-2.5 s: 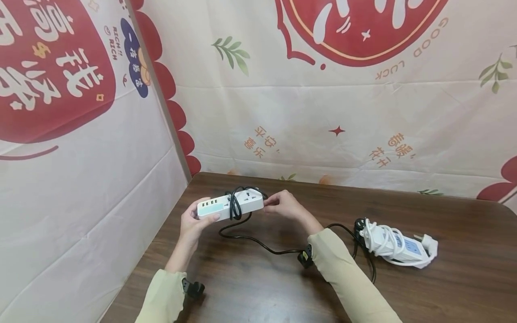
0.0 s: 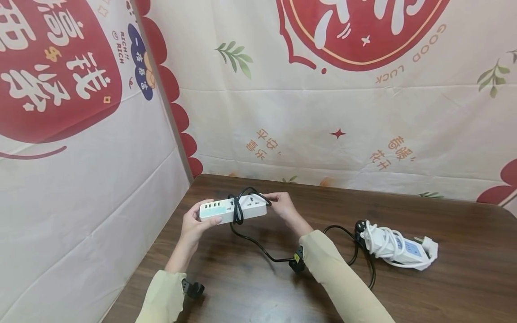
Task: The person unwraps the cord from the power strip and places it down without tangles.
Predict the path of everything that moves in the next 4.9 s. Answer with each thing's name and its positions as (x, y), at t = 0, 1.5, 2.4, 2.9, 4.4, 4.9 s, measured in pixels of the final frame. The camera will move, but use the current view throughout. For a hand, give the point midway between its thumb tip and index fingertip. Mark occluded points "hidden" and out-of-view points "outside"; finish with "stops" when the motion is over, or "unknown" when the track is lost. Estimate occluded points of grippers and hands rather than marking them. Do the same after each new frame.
white power strip with black cord: (233, 209) (232, 211) (225, 203) (221, 200) (226, 201) (227, 201)
left hand: (225, 210) (224, 212) (218, 206) (213, 204) (218, 204) (220, 203)
right hand: (271, 200) (277, 199) (284, 210) (285, 213) (277, 220) (270, 211)

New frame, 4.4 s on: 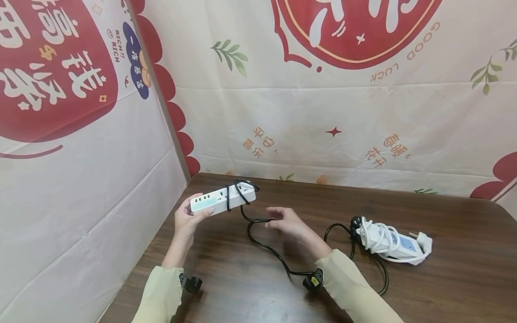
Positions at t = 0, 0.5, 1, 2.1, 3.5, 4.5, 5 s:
white power strip with black cord: (223, 199) (224, 199) (225, 198) (222, 199) (219, 208) (218, 210) (214, 208)
left hand: (215, 202) (217, 201) (217, 201) (214, 201) (210, 209) stops
right hand: (274, 217) (267, 208) (260, 209) (256, 211) (268, 194) (285, 202) (296, 210)

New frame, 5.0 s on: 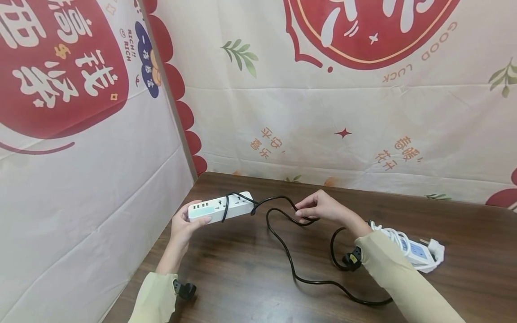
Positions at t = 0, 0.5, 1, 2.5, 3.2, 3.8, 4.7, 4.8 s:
right hand: (303, 212) (315, 214) (325, 206) (343, 181) (337, 188) (331, 190) (323, 221) (322, 225)

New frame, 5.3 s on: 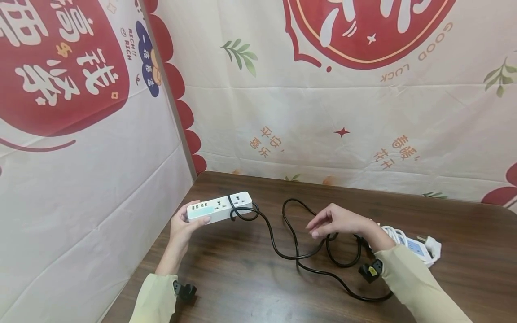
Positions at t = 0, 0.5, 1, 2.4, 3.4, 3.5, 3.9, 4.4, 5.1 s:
white power strip with black cord: (220, 208) (224, 208) (224, 205) (223, 199) (224, 197) (224, 198) (222, 198) (221, 199) (219, 207)
left hand: (212, 211) (215, 209) (216, 208) (215, 201) (216, 200) (215, 200) (213, 200) (212, 203) (210, 208)
right hand: (318, 230) (307, 189) (279, 199) (271, 219) (269, 226) (268, 225) (265, 219) (270, 204) (284, 185)

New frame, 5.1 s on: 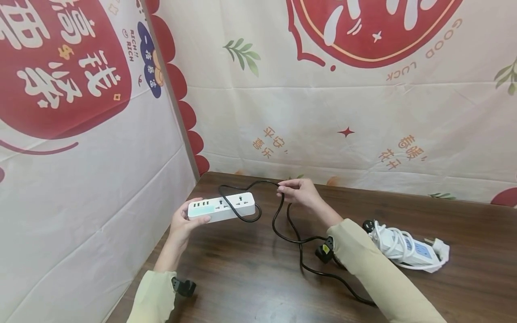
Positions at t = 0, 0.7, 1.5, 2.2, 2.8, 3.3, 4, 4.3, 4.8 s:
white power strip with black cord: (221, 208) (213, 211) (210, 211) (215, 218) (223, 222) (229, 230) (231, 238) stops
left hand: (213, 209) (206, 213) (203, 213) (210, 220) (217, 225) (223, 229) (225, 240) (225, 242) (244, 233)
right hand: (287, 186) (305, 193) (312, 221) (308, 224) (319, 217) (328, 214) (344, 213) (355, 213) (372, 216)

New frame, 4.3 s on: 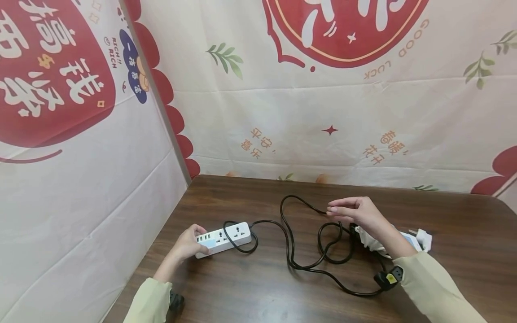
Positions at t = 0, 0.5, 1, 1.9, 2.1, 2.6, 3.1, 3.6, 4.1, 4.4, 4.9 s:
left hand: (216, 243) (234, 234) (244, 225) (277, 209) (285, 206) (305, 205) (356, 214) (380, 227) (379, 234) (384, 236) (388, 238)
right hand: (339, 208) (355, 210) (377, 215) (454, 239) (453, 240) (443, 240) (449, 242) (447, 243) (441, 249) (437, 248) (437, 246)

